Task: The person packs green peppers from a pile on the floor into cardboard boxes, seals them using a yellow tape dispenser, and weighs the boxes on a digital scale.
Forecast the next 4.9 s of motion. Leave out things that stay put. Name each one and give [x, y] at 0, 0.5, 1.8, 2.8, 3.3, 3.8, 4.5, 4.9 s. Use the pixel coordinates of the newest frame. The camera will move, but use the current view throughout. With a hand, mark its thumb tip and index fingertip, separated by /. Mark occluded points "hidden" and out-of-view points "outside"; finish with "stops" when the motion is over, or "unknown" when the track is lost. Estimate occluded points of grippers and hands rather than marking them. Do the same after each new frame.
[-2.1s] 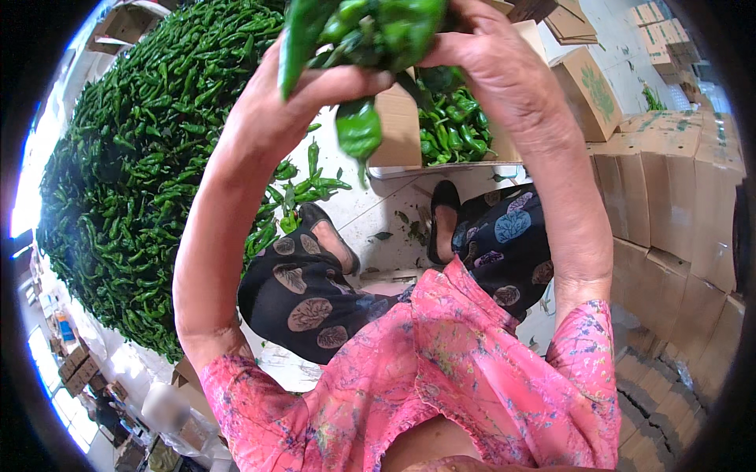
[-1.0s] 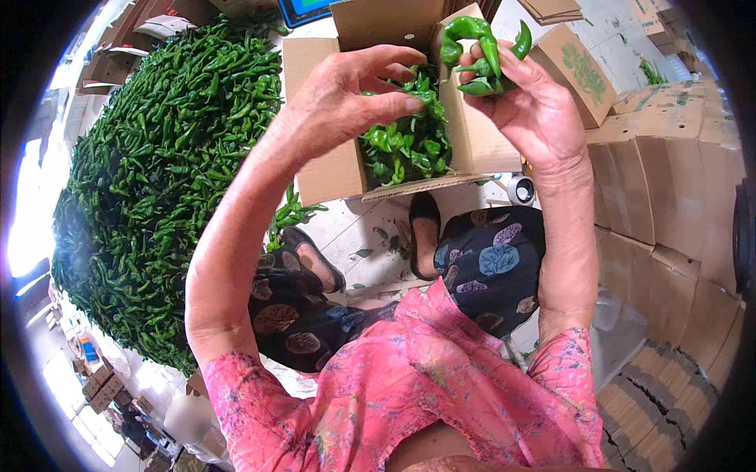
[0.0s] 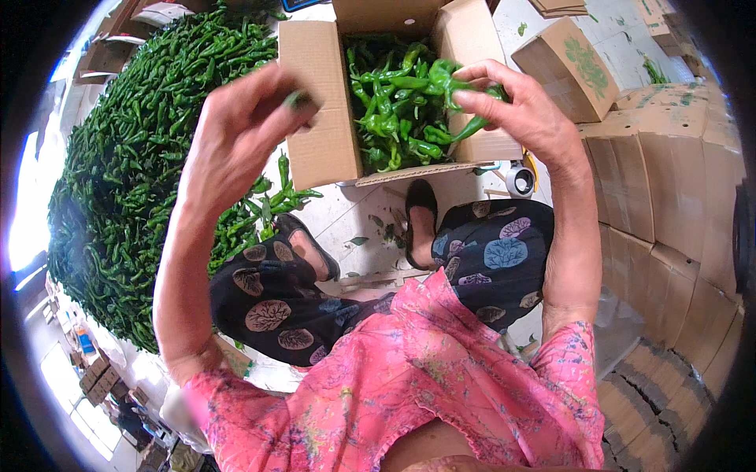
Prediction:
bunch of green peppers: [455, 92] [402, 102] hidden hidden hidden hidden hidden hidden
left hand: [309, 105]/[312, 101] [282, 308]/[277, 299] [239, 233]/[214, 226] [216, 204]/[194, 206] [207, 212]/[188, 207] [239, 223]/[229, 216] [263, 208]/[262, 202] [245, 228]/[211, 199]
right hand: [458, 101]/[458, 83] [438, 86]/[436, 51] [329, 209]/[320, 192] [298, 182]/[304, 174] [278, 171]/[286, 166] [273, 177]/[277, 167] [269, 171]/[274, 169] [263, 175]/[269, 173]

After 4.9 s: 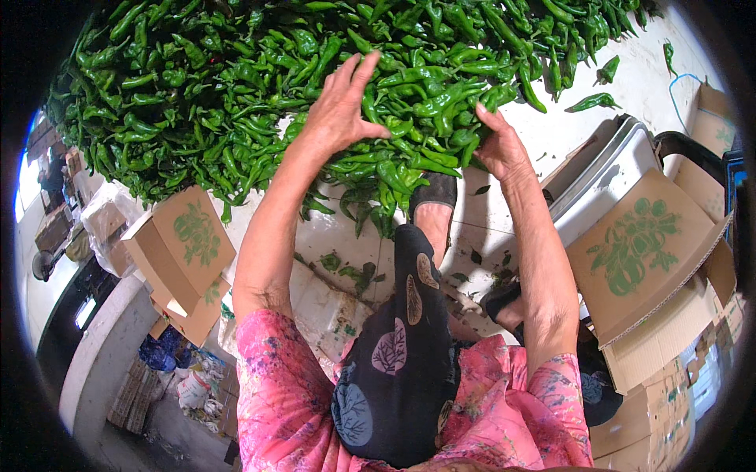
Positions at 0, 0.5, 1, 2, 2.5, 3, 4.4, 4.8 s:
bunch of green peppers: [428, 116] [417, 107] [422, 117] hidden [678, 429] [677, 421] [649, 315] [649, 315]
left hand: [385, 134]/[376, 52] [391, 138]/[384, 55] [407, 149]/[393, 68] unknown
right hand: [478, 106]/[469, 97] [456, 99]/[455, 86] [439, 116]/[437, 96] unknown

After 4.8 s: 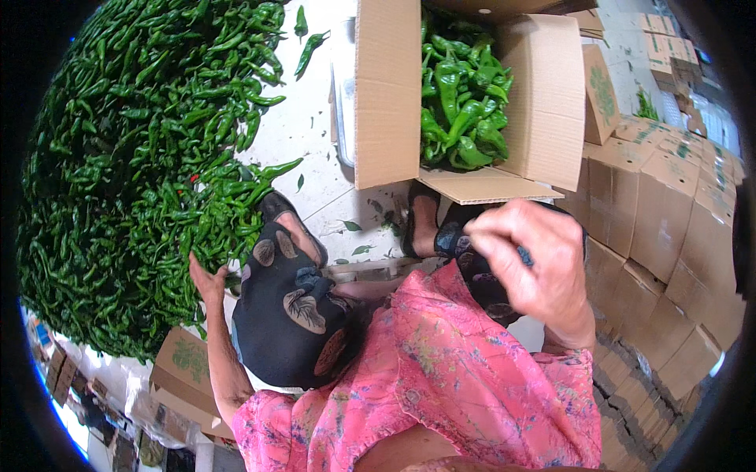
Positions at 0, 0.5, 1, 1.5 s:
left hand: [223, 267]/[192, 248] [241, 243]/[207, 224] [263, 250]/[215, 231] [268, 241]/[223, 224]
right hand: [473, 251]/[474, 240] [338, 230]/[337, 211] [304, 190]/[281, 154] [268, 204]/[229, 159]

